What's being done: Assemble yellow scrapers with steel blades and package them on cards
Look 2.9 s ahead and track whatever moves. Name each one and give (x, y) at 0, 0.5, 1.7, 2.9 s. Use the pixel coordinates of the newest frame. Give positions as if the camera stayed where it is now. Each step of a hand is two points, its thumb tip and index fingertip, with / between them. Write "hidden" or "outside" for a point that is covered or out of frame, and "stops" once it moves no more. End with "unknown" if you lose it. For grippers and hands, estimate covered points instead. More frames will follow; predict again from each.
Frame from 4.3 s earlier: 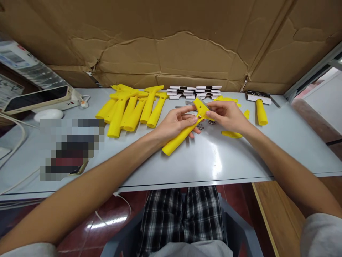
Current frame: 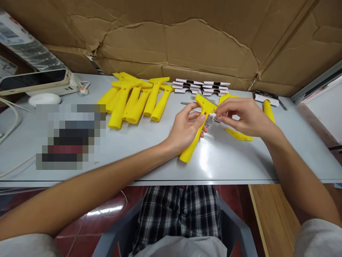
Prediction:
yellow scraper with steel blade: (197, 128) (203, 135) (204, 135) (193, 125)
small metal screw: (216, 119) (214, 112) hidden hidden
left hand: (208, 115)/(205, 107) (215, 125)/(214, 113) (217, 122)/(213, 116) (196, 110)/(196, 106)
right hand: (218, 121)/(215, 122) (212, 113)/(217, 109) (212, 106)/(214, 110) (228, 111)/(227, 106)

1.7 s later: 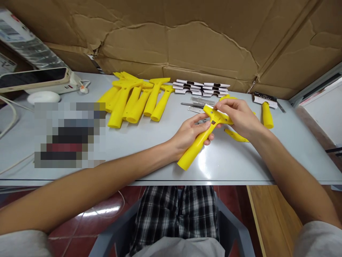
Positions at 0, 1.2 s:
yellow scraper with steel blade: (203, 136) (193, 125)
left hand: (216, 123)/(213, 117) (196, 110)/(196, 107)
right hand: (212, 107)/(214, 110) (227, 113)/(227, 107)

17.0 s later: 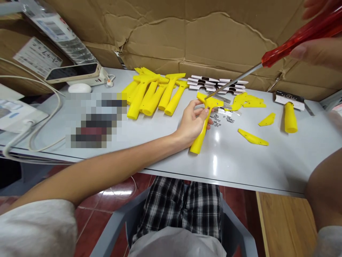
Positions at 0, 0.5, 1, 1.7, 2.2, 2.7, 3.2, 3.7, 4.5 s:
yellow scraper with steel blade: (204, 123) (202, 120) (193, 105) (195, 105) (195, 106) (196, 107) (195, 106) (196, 106) (191, 100)
red-handled screwdriver: hidden hidden (239, 83) (258, 99) (253, 104) (251, 105) stops
black and white packaging card: (234, 81) (234, 81) (234, 81) (234, 81) (234, 81) (234, 81) (233, 76) (238, 68) (226, 73)
left hand: (209, 108)/(206, 104) (208, 104)/(205, 99) (198, 88)/(194, 79) (199, 90)/(195, 84) (200, 91)/(197, 87) (199, 93)/(200, 91) (201, 92)/(200, 90) (200, 92)/(200, 89) (194, 84)/(194, 81)

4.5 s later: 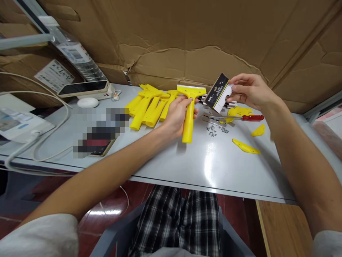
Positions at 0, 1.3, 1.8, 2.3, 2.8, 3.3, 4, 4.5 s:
yellow scraper with steel blade: (190, 113) (182, 102) (181, 102) (183, 105) (188, 107) (188, 112) (187, 116) (179, 103)
black and white packaging card: (218, 94) (207, 103) (208, 104) (206, 106) (213, 105) (211, 105) (202, 108) (209, 124)
left hand: (192, 99)/(192, 97) (184, 88)/(178, 82) (183, 85)/(176, 85) (189, 89)/(182, 88) (206, 102)/(193, 92) (199, 109)/(191, 93) (203, 103)/(191, 100) (183, 80)/(179, 85)
right hand: (230, 89)/(227, 84) (211, 102)/(212, 96) (216, 97)/(215, 97) (216, 102)/(215, 101) (217, 94)/(217, 93) (214, 90)/(217, 85) (215, 114)/(216, 106) (216, 131)/(212, 117)

